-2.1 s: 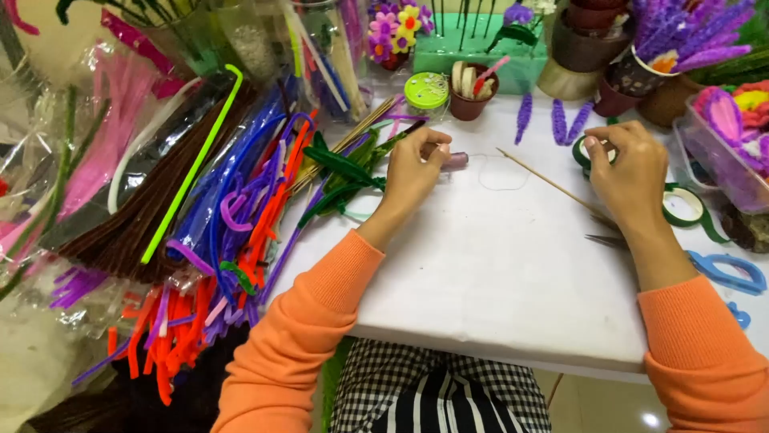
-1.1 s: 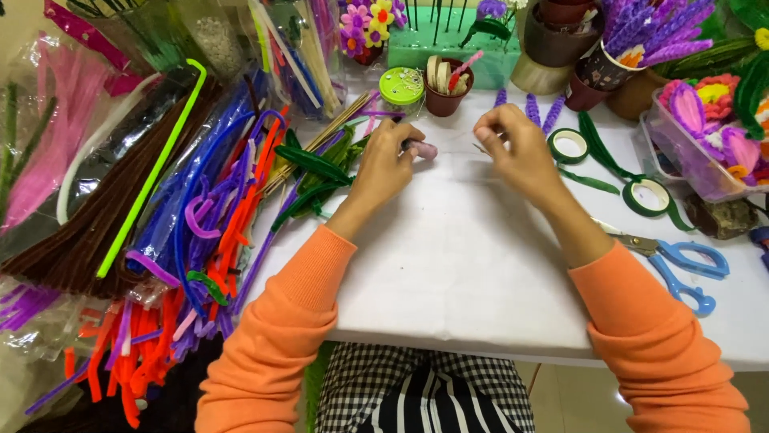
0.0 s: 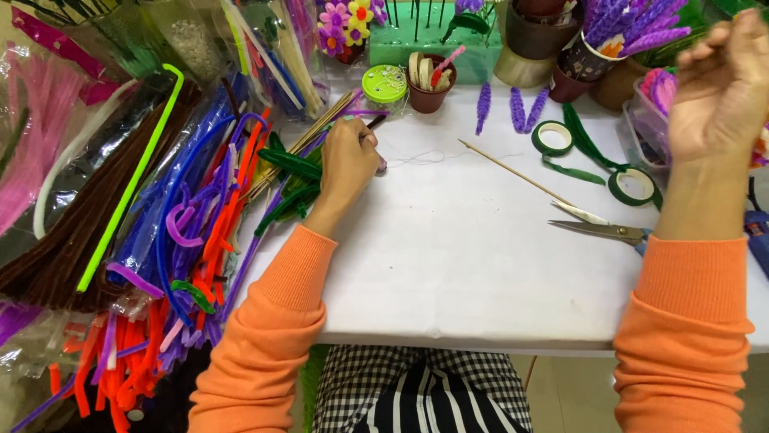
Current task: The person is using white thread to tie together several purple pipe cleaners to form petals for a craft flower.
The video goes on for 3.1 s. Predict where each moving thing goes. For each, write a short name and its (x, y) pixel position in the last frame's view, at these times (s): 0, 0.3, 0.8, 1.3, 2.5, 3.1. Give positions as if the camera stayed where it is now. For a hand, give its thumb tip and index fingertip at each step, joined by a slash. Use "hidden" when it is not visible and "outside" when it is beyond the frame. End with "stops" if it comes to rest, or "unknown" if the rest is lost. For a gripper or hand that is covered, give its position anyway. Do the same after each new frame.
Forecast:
mauve thread spool: (379, 164) (384, 157) (381, 149) (413, 160) (367, 198) (367, 198)
length of thin thread: (430, 156) (432, 157) (433, 155) (434, 175) (454, 196) (491, 190)
left hand: (365, 143)/(375, 150) (367, 141)/(379, 146) (378, 130)/(381, 137) (408, 139)/(416, 141) (353, 183)/(375, 175) (479, 172)/(484, 135)
right hand: (744, 16)/(741, 23) (561, 91)/(562, 90) (515, 118)/(521, 120) (438, 175)/(429, 175) (673, 47)/(663, 61) (505, 136)/(501, 139)

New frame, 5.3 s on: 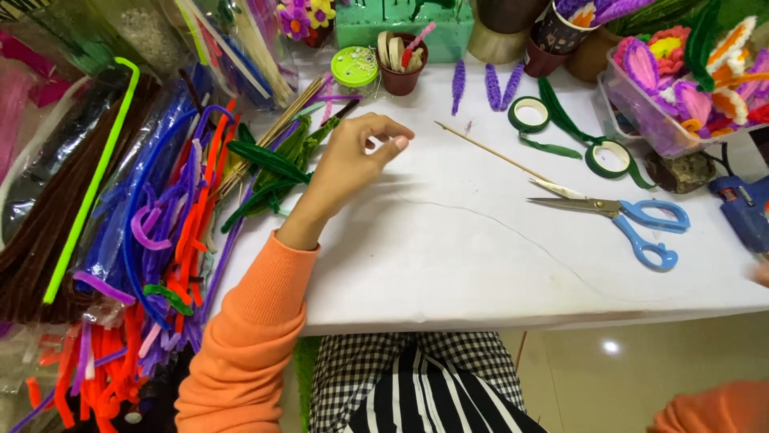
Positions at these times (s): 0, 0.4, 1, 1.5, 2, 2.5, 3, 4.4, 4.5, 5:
blue-handled scissors: (616, 210) (616, 210) (616, 210) (616, 210) (616, 210) (616, 210) (616, 210) (622, 212) (626, 211) (652, 241)
length of thin thread: (505, 225) (486, 222) (461, 219) (475, 224) (476, 216) (483, 220) (481, 219) (505, 227) (505, 227) (447, 216)
left hand: (410, 143)/(415, 134) (377, 99)/(419, 154) (396, 148)/(396, 137) (377, 163)/(385, 155) (371, 177)/(371, 169) (377, 188)/(383, 184) (344, 180)/(356, 188) (478, 202)/(482, 193) (519, 224)/(508, 218) (534, 225)/(539, 231)
right hand: (645, 246)/(650, 234) (411, 187)/(408, 177) (527, 268)/(518, 256) (590, 251)/(584, 257) (593, 240)/(596, 233) (595, 246)/(597, 237) (604, 240)/(610, 233) (646, 252)/(654, 211) (648, 251)/(651, 210) (668, 298)/(668, 228)

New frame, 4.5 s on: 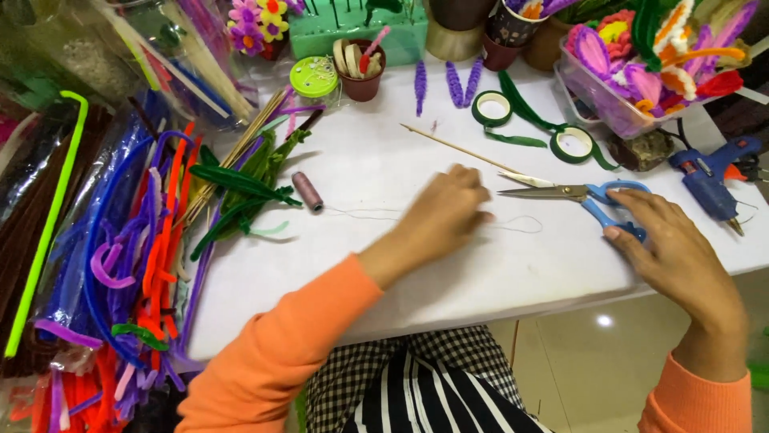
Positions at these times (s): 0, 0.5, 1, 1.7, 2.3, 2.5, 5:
blue-handled scissors: (586, 195) (611, 222) (593, 304) (572, 264) (573, 263) (606, 244) (537, 193)
length of thin thread: (390, 215) (416, 217) (407, 214) (405, 215) (405, 217) (403, 216) (405, 164)
left hand: (487, 217)/(476, 213) (503, 216)/(508, 222) (505, 190)/(505, 197) (507, 196)/(506, 203) (508, 199)/(505, 208) (509, 197)/(506, 205) (303, 92)/(305, 98)
right hand: (612, 231)/(611, 191) (635, 275)/(629, 207) (709, 346)/(558, 310) (659, 289)/(541, 270) (624, 295)/(558, 269) (599, 293)/(613, 245) (682, 164)/(684, 165)

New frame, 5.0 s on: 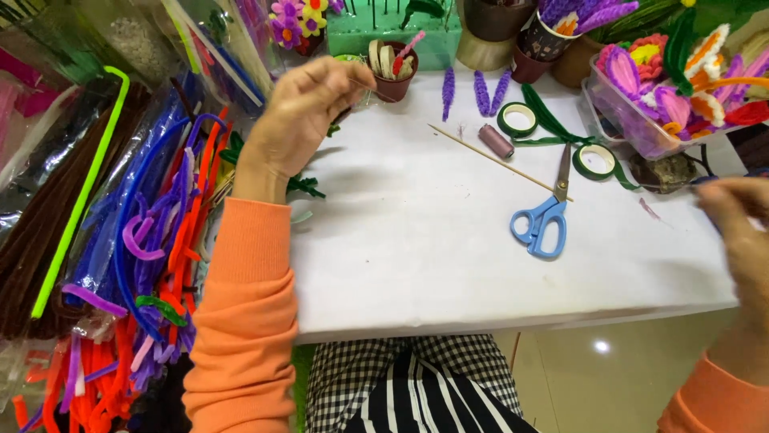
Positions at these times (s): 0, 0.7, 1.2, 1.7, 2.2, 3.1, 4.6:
mauve thread spool: (496, 142) (494, 149) (542, 150) (534, 150) (545, 159) (529, 171) (529, 171)
blue-handled scissors: (556, 202) (556, 202) (556, 202) (556, 202) (556, 202) (582, 212) (526, 219)
length of thin thread: (433, 162) (418, 161) (431, 165) (426, 165) (415, 165) (400, 166) (389, 162)
left hand: (348, 82)/(348, 89) (224, 40)/(223, 33) (182, 22)/(187, 17) (150, 27)/(153, 24) (141, 38)/(139, 31) (144, 40)/(148, 42) (134, 38)/(135, 35)
right hand: (702, 186)/(704, 187) (497, 169)/(495, 169) (522, 167)/(519, 170) (534, 159)/(531, 146) (545, 173)/(542, 157) (583, 255)/(602, 229) (567, 211)/(510, 233)

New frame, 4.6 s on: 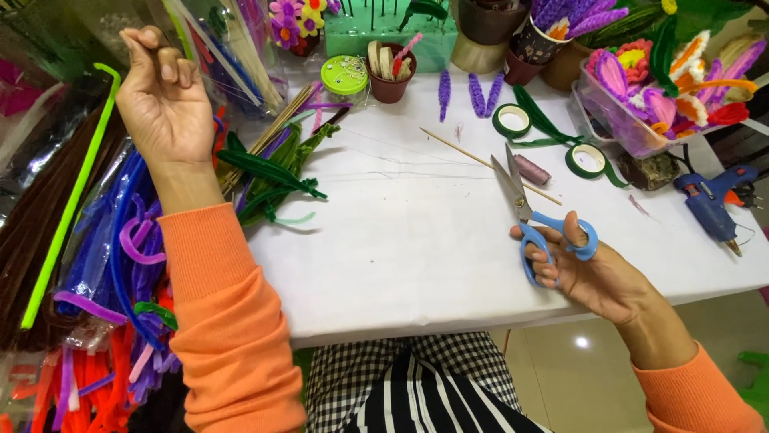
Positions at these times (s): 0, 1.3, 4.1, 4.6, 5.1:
blue-handled scissors: (527, 219) (615, 213) stops
length of thin thread: (390, 165) (384, 174) hidden hidden (342, 179)
left hand: (131, 38)/(133, 34) (363, 90)/(349, 75) (264, 124)/(270, 131) (170, 70)/(168, 71) (321, 81)/(322, 85)
right hand: (569, 211)/(512, 233) (527, 182)/(519, 166) unknown

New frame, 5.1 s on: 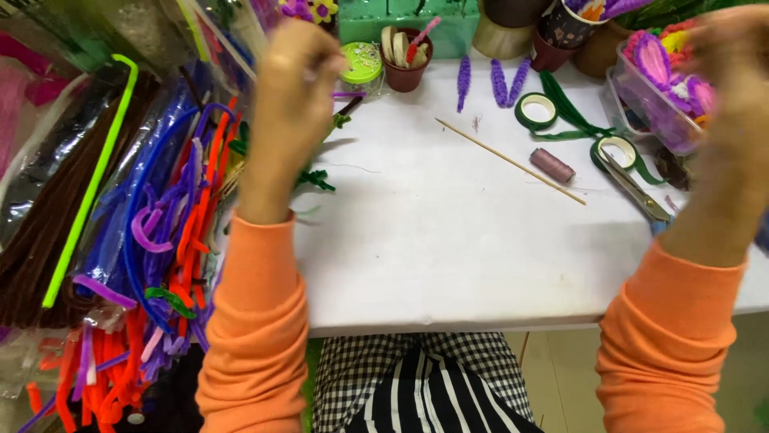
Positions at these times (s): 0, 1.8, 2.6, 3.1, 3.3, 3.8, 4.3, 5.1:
length of thin thread: (354, 166) (512, 43) (449, 147) (470, 147) (465, 170) (453, 188) (474, 174) (438, 196)
left hand: (334, 63)/(334, 68) (408, 96)/(404, 116) (429, 142)/(431, 156) (393, 141)/(382, 159) (383, 164)/(371, 180) (480, 149)/(487, 126) (424, 172)/(418, 183) (387, 134)/(377, 138)
right hand: (717, 27)/(694, 32) outside (474, 145)/(470, 151) (559, 139)/(561, 161) (551, 174)/(562, 194) (499, 170)/(501, 182) (528, 182)/(532, 196) (483, 131)/(477, 132)

